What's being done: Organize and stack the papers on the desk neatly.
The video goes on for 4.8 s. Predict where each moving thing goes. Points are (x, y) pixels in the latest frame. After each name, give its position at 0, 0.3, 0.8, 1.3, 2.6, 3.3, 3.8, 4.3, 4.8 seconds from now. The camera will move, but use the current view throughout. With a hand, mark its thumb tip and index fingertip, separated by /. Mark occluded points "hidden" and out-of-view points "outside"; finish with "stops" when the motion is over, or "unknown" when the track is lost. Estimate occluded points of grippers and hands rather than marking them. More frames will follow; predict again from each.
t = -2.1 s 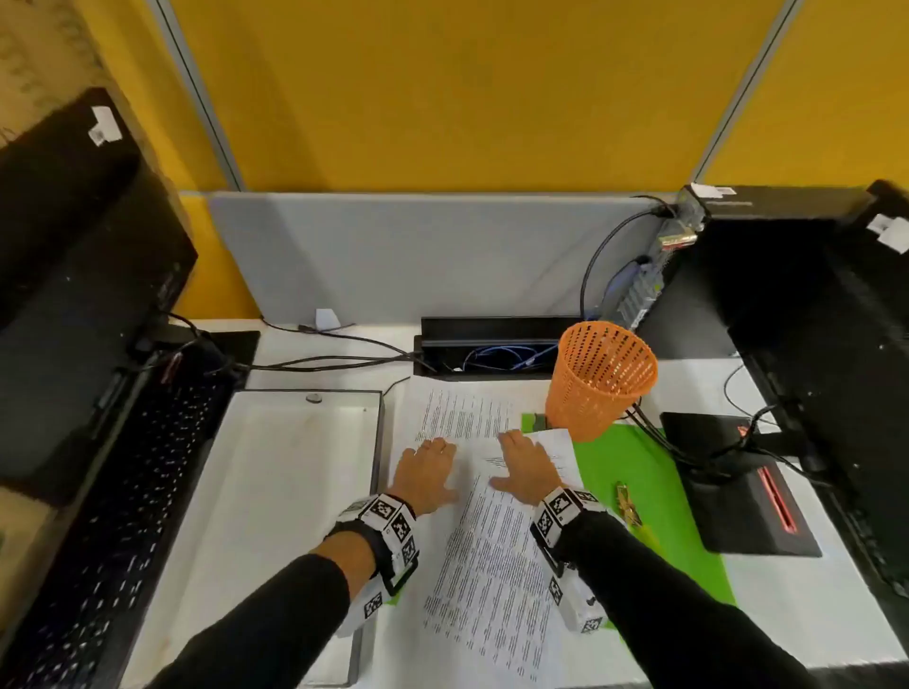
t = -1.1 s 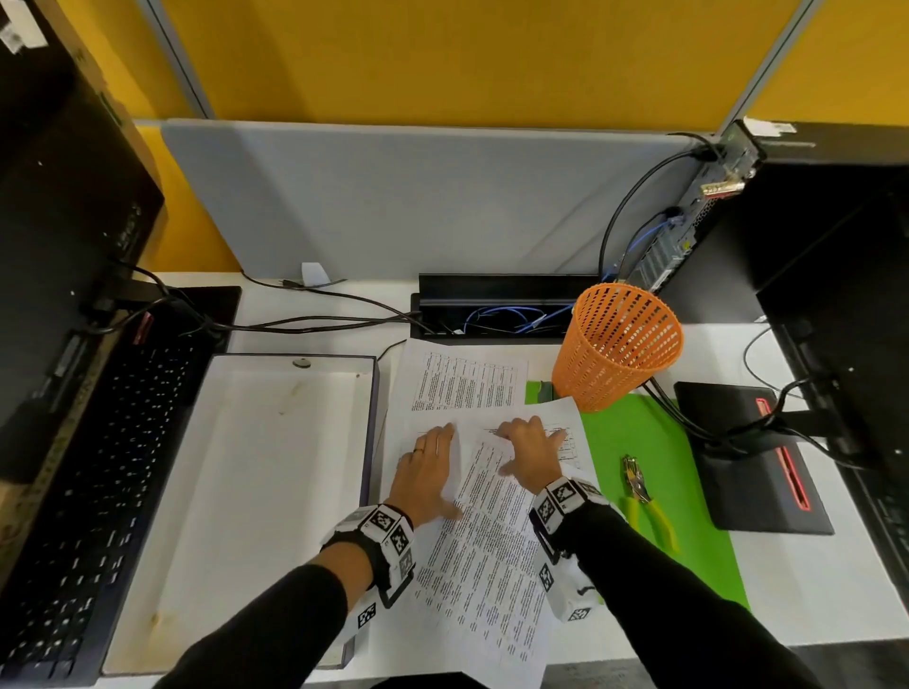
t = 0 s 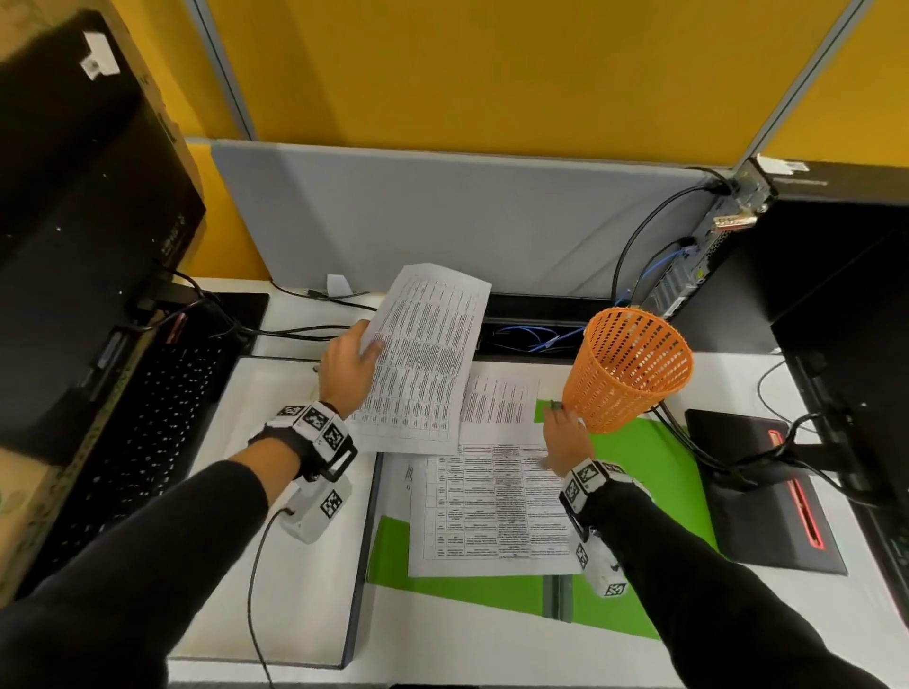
printed paper sheet: (420, 358) (423, 361) (424, 351) (416, 382) (401, 305) hidden hidden hidden hidden
printed paper sheet: (494, 509) (496, 508) (504, 536) (460, 389) (471, 345) (486, 344) (492, 341) (502, 342) (434, 321)
left hand: (384, 338)/(377, 328) (387, 341)/(380, 331) (394, 333)/(390, 316) (427, 345)/(438, 349) (417, 320)/(416, 307) (436, 345)/(421, 324) (434, 359)/(424, 338) (453, 367)/(447, 343) (398, 331)/(397, 315)
right hand: (537, 461)/(549, 408) (546, 469)/(546, 419) (521, 436)/(512, 421) (453, 317)/(464, 309) (523, 351)/(530, 329) (535, 347)/(551, 331) (533, 363)/(545, 345) (534, 368)/(545, 342) (514, 405)/(542, 393)

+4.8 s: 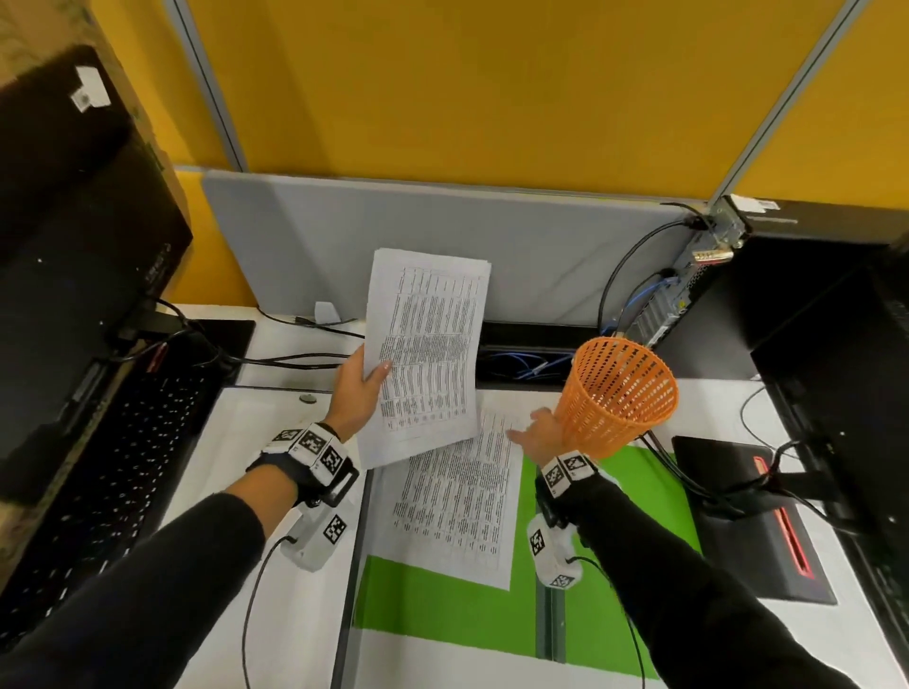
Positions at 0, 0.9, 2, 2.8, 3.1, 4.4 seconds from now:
printed paper sheet: (423, 352) (394, 354) (424, 324) (453, 333) (463, 286) hidden
printed paper sheet: (454, 494) (451, 495) (441, 452) (445, 454) (448, 396) (477, 392)
left hand: (388, 361)/(386, 344) (358, 367)/(356, 352) (403, 416)/(413, 404) (392, 392)/(406, 390) (390, 377)/(386, 354) (434, 412)/(426, 389)
right hand: (503, 433)/(531, 421) (495, 441)/(497, 433) (504, 373)/(495, 372) (511, 385)/(533, 373) (503, 372)/(513, 347) (525, 415)/(536, 379)

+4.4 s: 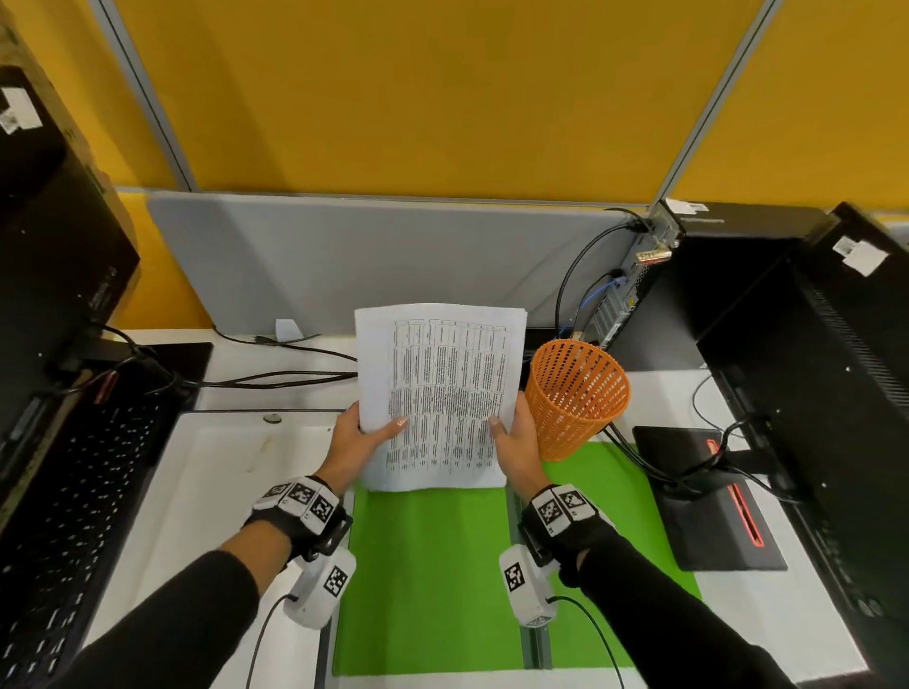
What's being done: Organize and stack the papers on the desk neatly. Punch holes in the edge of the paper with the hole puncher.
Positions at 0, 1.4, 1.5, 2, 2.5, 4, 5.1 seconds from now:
printed paper sheet: (440, 398) (425, 415) (423, 414) (405, 364) (394, 315) (428, 344) (431, 348)
hole puncher with yellow-green handles: hidden (603, 544) (601, 543) (454, 483) (394, 481) (412, 495) (413, 501)
left hand: (402, 422)/(393, 400) (387, 433)/(387, 415) (386, 431)/(386, 414) (367, 384)/(367, 369) (354, 341)/(351, 323) (386, 369)/(384, 350) (390, 374)/(389, 358)
right hand: (491, 418)/(500, 382) (582, 557)/(630, 542) (580, 553)/(628, 546) (432, 516)/(445, 497) (379, 516)/(380, 504) (398, 514)/(390, 505) (405, 522)/(391, 515)

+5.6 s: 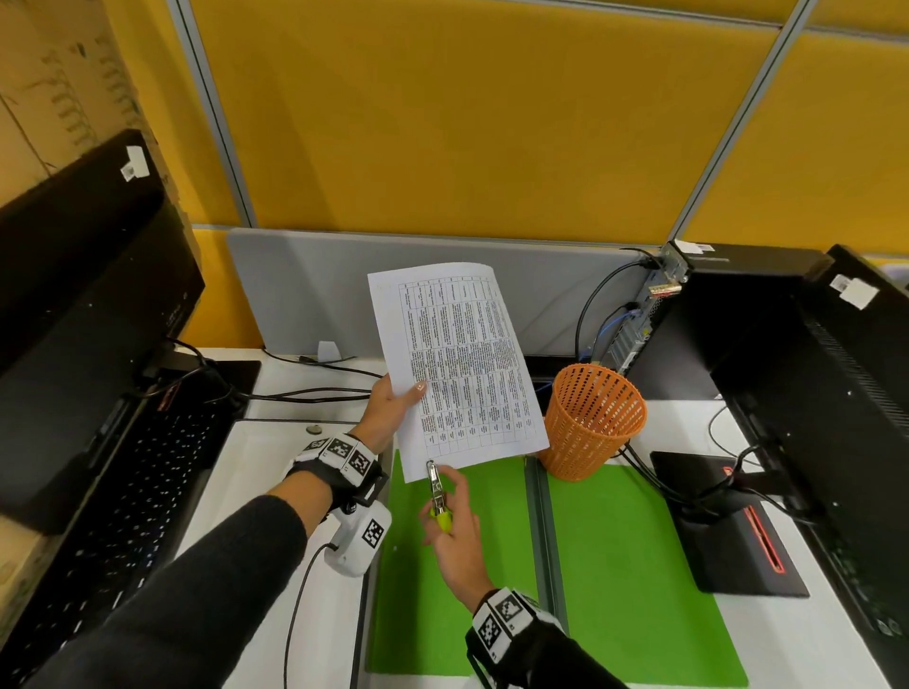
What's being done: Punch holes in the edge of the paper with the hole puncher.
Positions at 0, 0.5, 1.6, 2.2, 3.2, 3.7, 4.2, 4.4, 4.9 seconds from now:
printed paper sheet: (459, 367) (448, 368) (444, 373) (445, 372) (441, 361) (434, 376) stops
hole puncher with yellow-green handles: (440, 506) (452, 506) (464, 501) (465, 502) (492, 504) (506, 503) stops
left hand: (423, 387)/(422, 374) (415, 388)/(414, 374) (408, 393)/(406, 377) (409, 393)/(408, 378) (407, 383)/(402, 367) (400, 395)/(397, 380) stops
right hand: (426, 515)/(435, 467) (437, 518)/(448, 493) (447, 500)/(450, 509) (451, 501)/(446, 502) (471, 501)/(485, 486) (494, 501)/(492, 492) (492, 502)/(485, 501) (493, 505)/(485, 511) (494, 504)/(486, 510)

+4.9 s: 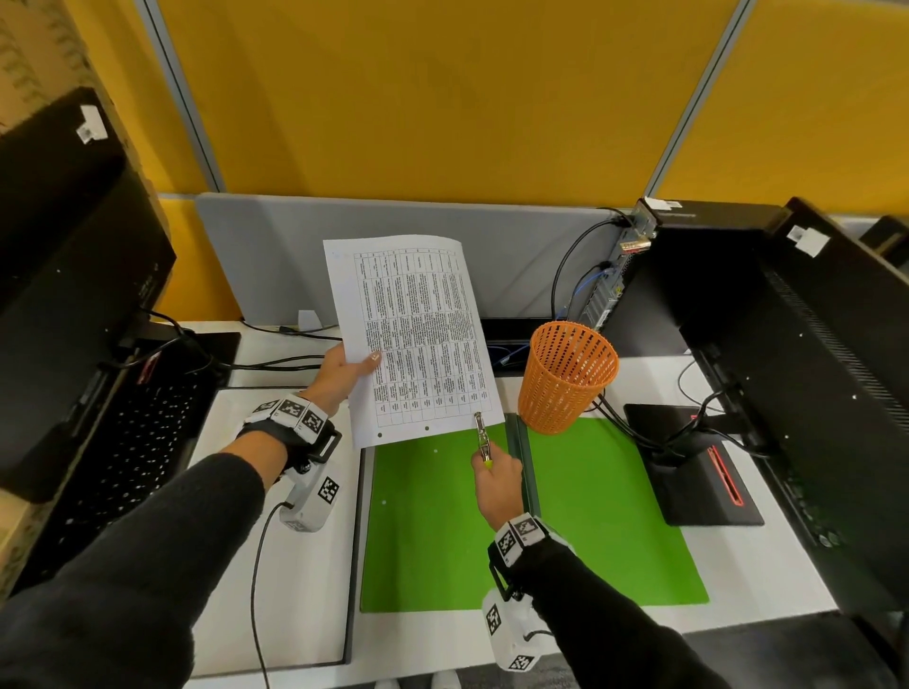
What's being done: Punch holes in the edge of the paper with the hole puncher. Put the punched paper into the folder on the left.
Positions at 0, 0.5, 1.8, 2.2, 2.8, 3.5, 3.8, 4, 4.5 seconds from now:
printed paper sheet: (415, 338) (410, 339) (421, 350) (429, 346) (423, 367) (426, 378) (444, 375) (440, 370) (453, 388)
hole puncher with yellow-green handles: (484, 448) (487, 447) (498, 450) (515, 458) (597, 501) (597, 512) stops
left hand: (380, 357)/(375, 345) (381, 358)/(376, 344) (397, 369)/(391, 356) (394, 368)/(388, 354) (387, 383)/(381, 369) (414, 395)/(417, 379) (413, 389)/(415, 377) (397, 387)/(398, 374) (407, 405)/(406, 392)
right hand: (476, 454)/(469, 459) (473, 450)/(482, 415) (492, 461)/(498, 420) (504, 464)/(507, 438) (581, 512)/(609, 504) (470, 377)/(513, 345) (474, 399)/(475, 378) (490, 394)/(493, 376) (497, 405)/(493, 402)

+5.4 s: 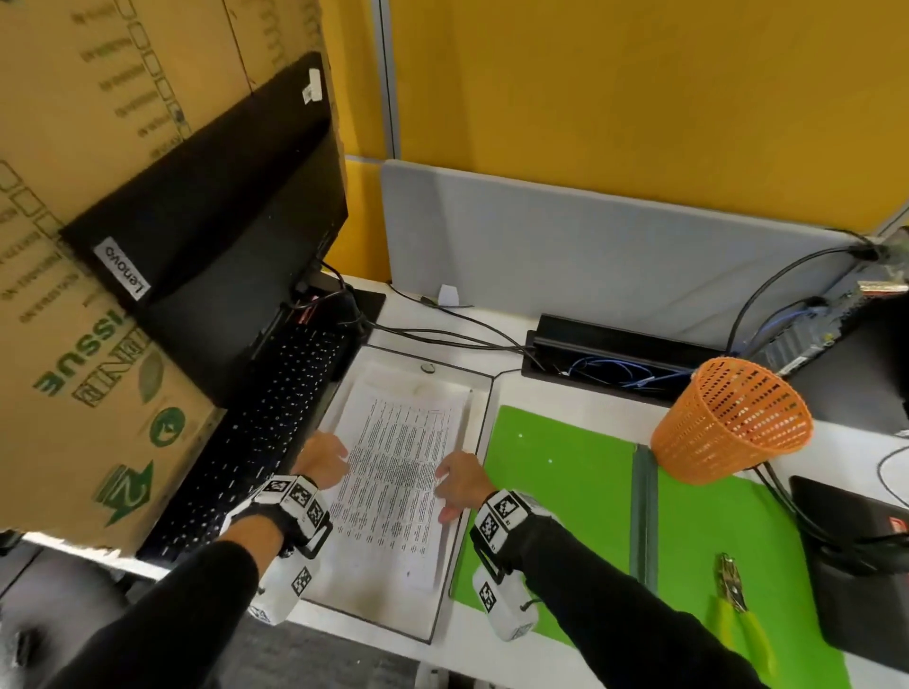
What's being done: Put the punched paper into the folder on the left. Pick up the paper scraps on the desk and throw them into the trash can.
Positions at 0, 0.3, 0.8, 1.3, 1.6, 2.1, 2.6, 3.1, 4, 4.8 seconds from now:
left hand: (342, 465)/(341, 455) (352, 462)/(348, 448) (494, 431)/(492, 405) (518, 486)/(511, 423) stops
right hand: (433, 485)/(436, 479) (446, 473)/(445, 471) (553, 459)/(546, 452) (559, 465)/(557, 455) (551, 463)/(550, 458) (555, 462)/(552, 460) (569, 465)/(557, 457) (549, 465)/(550, 464) (565, 464)/(558, 458) (558, 462)/(555, 465)

